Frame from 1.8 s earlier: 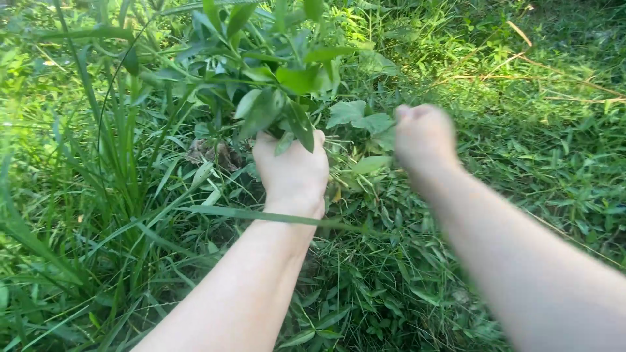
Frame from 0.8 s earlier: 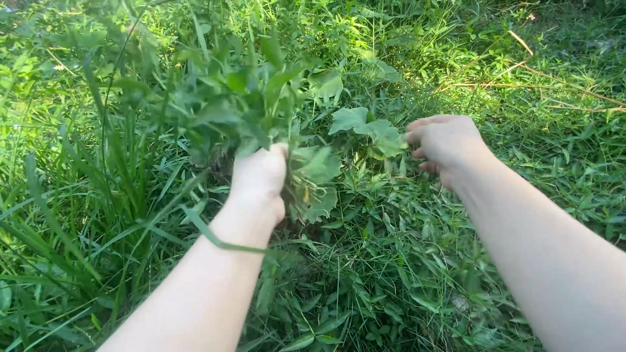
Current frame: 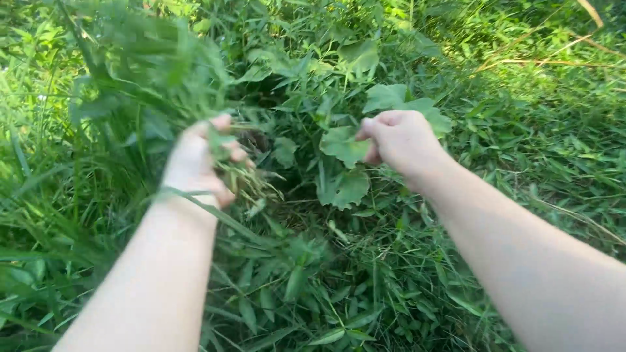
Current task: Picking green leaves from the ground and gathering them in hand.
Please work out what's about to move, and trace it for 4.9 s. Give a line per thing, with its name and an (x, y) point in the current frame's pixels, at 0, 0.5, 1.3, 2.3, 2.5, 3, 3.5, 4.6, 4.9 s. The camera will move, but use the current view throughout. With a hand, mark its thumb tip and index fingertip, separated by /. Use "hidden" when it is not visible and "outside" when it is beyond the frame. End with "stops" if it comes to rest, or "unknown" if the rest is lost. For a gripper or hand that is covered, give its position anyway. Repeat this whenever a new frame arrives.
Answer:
bunch of green leafy stems: (181, 103) (235, 120) (260, 131) (293, 138) (304, 140) (317, 141) (352, 116) (197, 122) (209, 129)
green leafy sprig: hidden hidden hidden (394, 167) (412, 186) (410, 142) (374, 70) hidden hidden
left hand: (228, 117)/(227, 125) (255, 125)/(258, 130) (282, 147)/(284, 151) (318, 156)/(320, 162) (328, 159)/(330, 165) (345, 161)/(347, 165) (385, 146)/(401, 148) (223, 130)/(224, 130) (233, 138)/(237, 140)
right hand: (365, 129)/(357, 139) (351, 138)/(348, 124) (363, 176)/(353, 166) (428, 188)/(421, 191) (437, 203)/(426, 206) (449, 154)/(435, 164) (382, 112)/(380, 116) (341, 165)/(331, 162) (347, 153)/(337, 152)

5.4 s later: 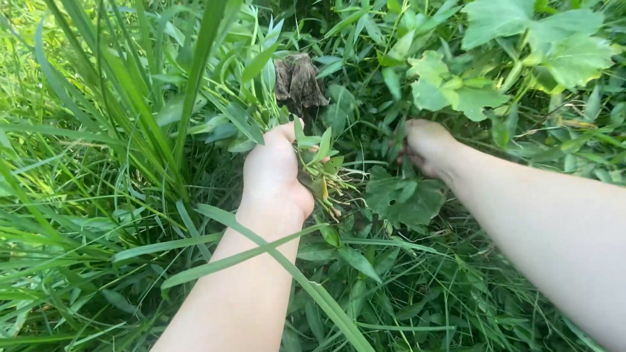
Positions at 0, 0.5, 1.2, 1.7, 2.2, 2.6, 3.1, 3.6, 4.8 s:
bunch of green leafy stems: (266, 103) (307, 113) (36, 59) (202, 40) (266, 72) (275, 102) (281, 97) (216, 88) (239, 98)
thin green sprig: hidden hidden hidden hidden hidden (376, 88) (316, 141) hidden hidden
left hand: (300, 122)/(302, 130) (344, 113)/(356, 138) (49, 22)/(57, 28) (240, 47)/(244, 57) (303, 118)/(298, 115) (309, 132)/(310, 139) (305, 136)/(318, 144) (247, 114)/(242, 121) (264, 126)/(267, 135)
right hand: (402, 125)/(396, 128) (371, 170)/(375, 192) (371, 166)/(361, 160) (390, 145)/(384, 142) (379, 167)/(376, 162) (401, 133)/(396, 141) (360, 178)/(345, 176) (400, 251)/(374, 247) (484, 143)/(487, 152)

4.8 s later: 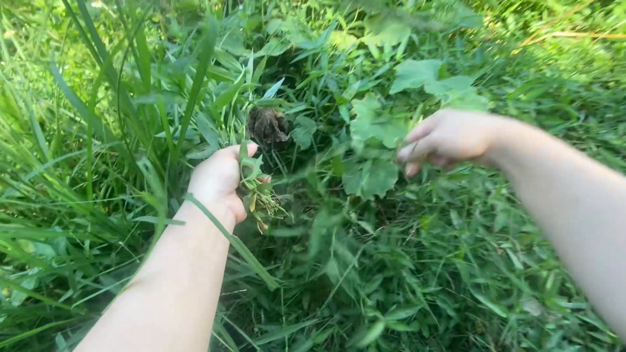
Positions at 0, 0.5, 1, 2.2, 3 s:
bunch of green leafy stems: (233, 122) (286, 109) (316, 154) (182, 125) (213, 123)
long bent leafy stem: (337, 166) (522, 1) (346, 112) hidden hidden
left hand: (251, 142)/(252, 149) (310, 128)/(311, 141) (330, 155)/(342, 166) (205, 139)/(205, 143) (236, 143)/(237, 148)
right hand: (400, 154)/(404, 162) (532, 19)/(515, 19) (336, 178)/(332, 174) (314, 259)/(313, 251) (321, 257)/(314, 256)

